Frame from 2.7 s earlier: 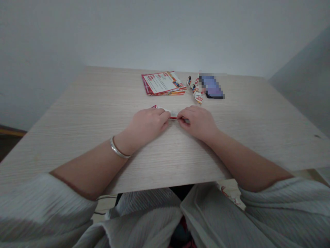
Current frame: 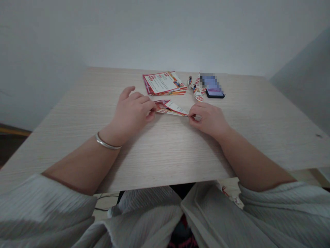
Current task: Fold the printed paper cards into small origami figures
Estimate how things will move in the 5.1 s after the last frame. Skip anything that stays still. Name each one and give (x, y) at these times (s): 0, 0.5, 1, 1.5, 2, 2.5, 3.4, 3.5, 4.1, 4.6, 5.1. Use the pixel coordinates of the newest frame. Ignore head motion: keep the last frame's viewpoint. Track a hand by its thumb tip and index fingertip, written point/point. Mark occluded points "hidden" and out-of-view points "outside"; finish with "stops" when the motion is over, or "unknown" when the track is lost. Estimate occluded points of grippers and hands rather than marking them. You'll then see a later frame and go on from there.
colorful printed paper card: (170, 109) (168, 117) (168, 125) (169, 128) (170, 125) (174, 121) (171, 125) (171, 125) (172, 123) (173, 122) (175, 114)
left hand: (152, 110)/(153, 112) (160, 120)/(164, 114) (166, 129)/(166, 113) (165, 126)/(159, 122) (159, 116)/(162, 105) (160, 118)/(164, 113) (166, 125)/(167, 112) (165, 124)/(166, 111) (156, 116)/(162, 107) (164, 137)/(169, 120) (161, 119)/(160, 120)
right hand: (192, 117)/(190, 120) (190, 116)/(187, 118) (185, 116)/(185, 113) (172, 141)/(172, 110) (181, 128)/(173, 114) (190, 115)/(181, 112) (177, 124)/(171, 116) (176, 125)/(169, 116) (184, 120)/(180, 108) (188, 120)/(177, 115) (189, 128)/(179, 113)

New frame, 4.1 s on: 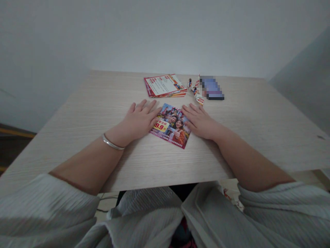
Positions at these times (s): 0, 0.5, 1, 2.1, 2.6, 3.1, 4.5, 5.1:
colorful printed paper card: (172, 125) (173, 123) (175, 115) (173, 114) (173, 113) (177, 115) stops
left hand: (157, 118)/(162, 109) (165, 138)/(169, 121) (162, 121)/(161, 121) (153, 115)/(157, 109) (159, 116)/(157, 117) (165, 127)/(168, 123) (166, 129)/(171, 128) (166, 128)/(171, 125)
right hand: (184, 122)/(180, 110) (188, 121)/(177, 116) (189, 129)/(179, 115) (192, 114)/(184, 107) (185, 116)/(181, 102) (190, 123)/(180, 120) (186, 121)/(189, 124) (186, 117)/(187, 119)

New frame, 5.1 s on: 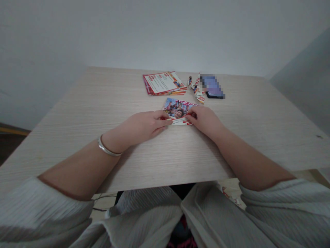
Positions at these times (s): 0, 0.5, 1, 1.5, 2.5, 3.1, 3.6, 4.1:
left hand: (166, 127)/(171, 124) (168, 129)/(171, 125) (170, 140)/(178, 127) (168, 140)/(174, 126) (169, 141)/(174, 124) (167, 142)/(171, 123) (168, 142)/(169, 125) (169, 141)/(169, 127)
right hand: (186, 116)/(187, 118) (187, 116)/(189, 119) (185, 122)/(185, 123) (186, 118)/(188, 121) (192, 117)/(189, 120) (184, 120)/(186, 122) (183, 120)/(186, 122) (179, 120)/(183, 121)

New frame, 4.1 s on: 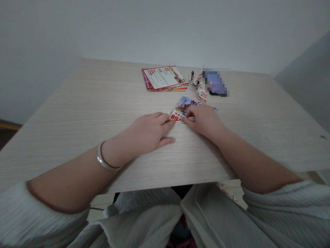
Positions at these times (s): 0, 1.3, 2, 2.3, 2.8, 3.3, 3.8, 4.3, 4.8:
left hand: (173, 141)/(172, 125) (168, 128)/(172, 122) (167, 132)/(172, 125) (170, 136)/(177, 125) (170, 132)/(173, 127) (172, 133)/(171, 127) (171, 133)/(169, 127) (167, 126)/(163, 127) (175, 135)/(175, 128)
right hand: (182, 117)/(187, 119) (182, 122)/(184, 125) (184, 126)/(182, 128) (186, 123)/(186, 125) (185, 119)/(186, 121) (185, 119)/(187, 121) (185, 119)/(187, 122) stops

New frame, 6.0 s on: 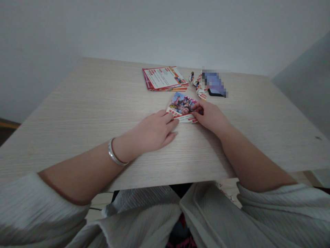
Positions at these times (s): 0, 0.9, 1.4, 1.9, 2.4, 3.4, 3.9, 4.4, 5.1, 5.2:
colorful printed paper card: (184, 109) (183, 108) (184, 108) (184, 108) (186, 109) (182, 110) (180, 108) (177, 108) (177, 106) (173, 104)
left hand: (176, 134)/(175, 125) (172, 130)/(171, 125) (164, 124)/(157, 126) (168, 127)/(165, 127) (169, 125)/(167, 126) (166, 122)/(165, 121) (169, 121)/(165, 122) (176, 119)/(171, 121) (163, 111)/(160, 117) (161, 110)/(159, 116)
right hand: (194, 113)/(191, 112) (183, 123)/(179, 126) (182, 123)/(175, 123) (189, 123)/(183, 125) (202, 123)/(193, 125) (197, 119)/(191, 117) (183, 121)/(181, 120) (181, 120)/(178, 121) (199, 111)/(196, 111) (201, 108)/(197, 107)

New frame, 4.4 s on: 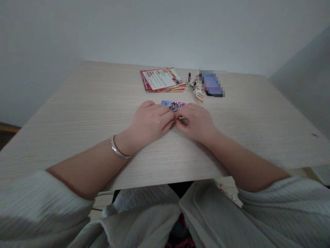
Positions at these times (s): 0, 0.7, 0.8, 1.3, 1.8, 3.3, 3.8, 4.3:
colorful printed paper card: (174, 108) (173, 106) (170, 104) (172, 108) (177, 107) (174, 112) (170, 115) (168, 113)
left hand: (173, 119)/(169, 121) (160, 111)/(158, 117) (158, 110)/(157, 116) (169, 117)/(167, 119) (160, 114)/(157, 117) (168, 131)/(176, 126) (168, 136)/(178, 127) (166, 132)/(174, 126)
right hand: (178, 120)/(175, 121) (196, 111)/(193, 111) (197, 108)/(194, 107) (178, 117)/(175, 118) (189, 113)/(184, 114) (184, 120)/(179, 112) (184, 118)/(179, 116) (181, 126)/(174, 124)

